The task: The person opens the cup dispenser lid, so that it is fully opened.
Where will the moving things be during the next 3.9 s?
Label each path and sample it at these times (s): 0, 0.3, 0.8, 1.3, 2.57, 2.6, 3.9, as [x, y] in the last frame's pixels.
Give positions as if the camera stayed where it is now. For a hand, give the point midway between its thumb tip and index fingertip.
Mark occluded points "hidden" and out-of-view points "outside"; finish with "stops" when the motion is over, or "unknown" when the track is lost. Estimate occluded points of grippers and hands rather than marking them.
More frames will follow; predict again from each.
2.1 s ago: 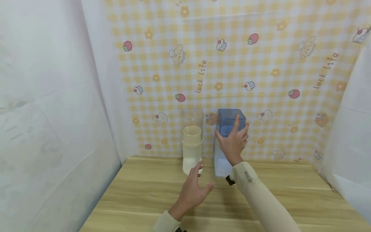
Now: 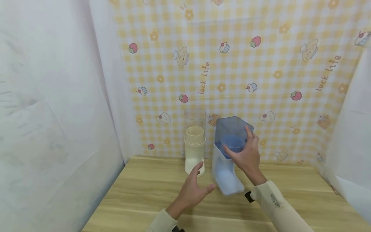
light blue cup dispenser body: [228, 164] [228, 169] [227, 178] [224, 185] [226, 208] stops
translucent blue-gray square lid: [233, 137] [233, 140] [233, 147] [231, 154] [229, 175] stops
left hand: [207, 174] [206, 174] [202, 176] [201, 179] [206, 190] [206, 191] [212, 192]
right hand: [234, 138] [236, 142] [239, 150] [240, 158] [244, 175] [244, 175] [241, 176]

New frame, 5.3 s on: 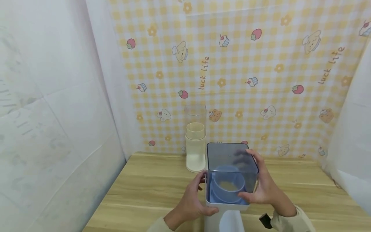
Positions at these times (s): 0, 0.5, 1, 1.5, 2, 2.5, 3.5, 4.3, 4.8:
translucent blue-gray square lid: [231, 171] [231, 171] [232, 171] [231, 170] [232, 171] [233, 169] [255, 155] [272, 153] [269, 163]
right hand: [242, 172] [242, 168] [243, 168] [242, 163] [244, 167] [244, 159] [272, 150] [289, 157] [280, 166]

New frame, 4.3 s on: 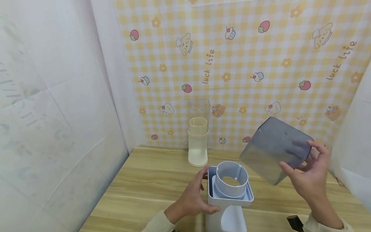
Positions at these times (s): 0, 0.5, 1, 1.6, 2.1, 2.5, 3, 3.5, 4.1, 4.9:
light blue cup dispenser body: [229, 200] [229, 200] [229, 200] [229, 200] [229, 200] [229, 200] [229, 200] [229, 198] [227, 195] [226, 193]
translucent blue-gray square lid: [277, 150] [273, 159] [273, 171] [273, 182] [275, 187] stops
left hand: [214, 188] [213, 187] [213, 188] [213, 188] [213, 187] [213, 188] [214, 187] [213, 185] [212, 181] [211, 177]
right hand: [294, 154] [284, 163] [282, 173] [281, 182] [280, 190] [282, 193] [283, 190] [278, 181] [264, 172] [245, 171]

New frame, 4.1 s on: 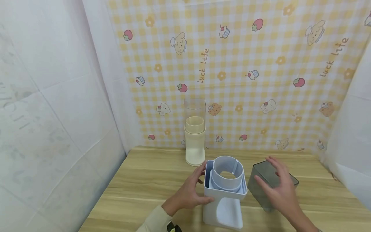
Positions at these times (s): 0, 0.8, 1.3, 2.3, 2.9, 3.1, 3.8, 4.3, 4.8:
light blue cup dispenser body: [224, 193] [223, 191] [222, 187] [223, 186] [223, 184] [224, 182] [225, 173] [226, 168] [227, 164]
left hand: [209, 180] [207, 176] [204, 170] [199, 172] [200, 173] [199, 173] [199, 175] [209, 180] [220, 182]
right hand: [260, 169] [241, 169] [243, 168] [234, 164] [232, 162] [233, 161] [233, 154] [234, 150] [234, 146]

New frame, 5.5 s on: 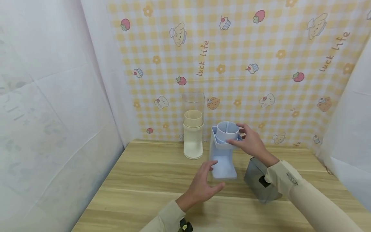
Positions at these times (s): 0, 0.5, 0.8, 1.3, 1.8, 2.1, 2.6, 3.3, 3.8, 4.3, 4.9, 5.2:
light blue cup dispenser body: [224, 150] [224, 143] [222, 138] [222, 136] stops
translucent blue-gray square lid: [267, 178] [267, 178] [267, 178] [267, 178] [267, 178] [267, 178] [267, 178] [267, 176] [267, 177] [267, 176] [261, 171] [259, 171]
left hand: [220, 174] [221, 175] [219, 175] [217, 175] [210, 171] [203, 165] [188, 149] [186, 112] [188, 99] [189, 101] stops
right hand: [231, 133] [230, 126] [229, 122] [228, 119] [231, 120] [242, 129] [269, 153] [274, 170] [274, 176] [272, 176] [267, 171] [264, 171]

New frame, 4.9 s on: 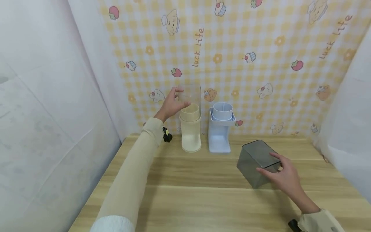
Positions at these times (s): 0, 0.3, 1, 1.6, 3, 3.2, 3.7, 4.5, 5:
translucent blue-gray square lid: [259, 163] [256, 162] [247, 163] [233, 163] [229, 158] [229, 157] [229, 155] stops
cream cup dispenser with clear lid: [190, 118] [190, 118] [190, 119] [190, 119] [186, 123] [186, 124] [185, 125] stops
left hand: [184, 96] [184, 96] [184, 96] [183, 96] [181, 101] [179, 102] [178, 104] stops
right hand: [264, 162] [262, 162] [254, 161] [241, 161] [238, 154] [238, 153] [238, 150] [240, 145] [241, 145]

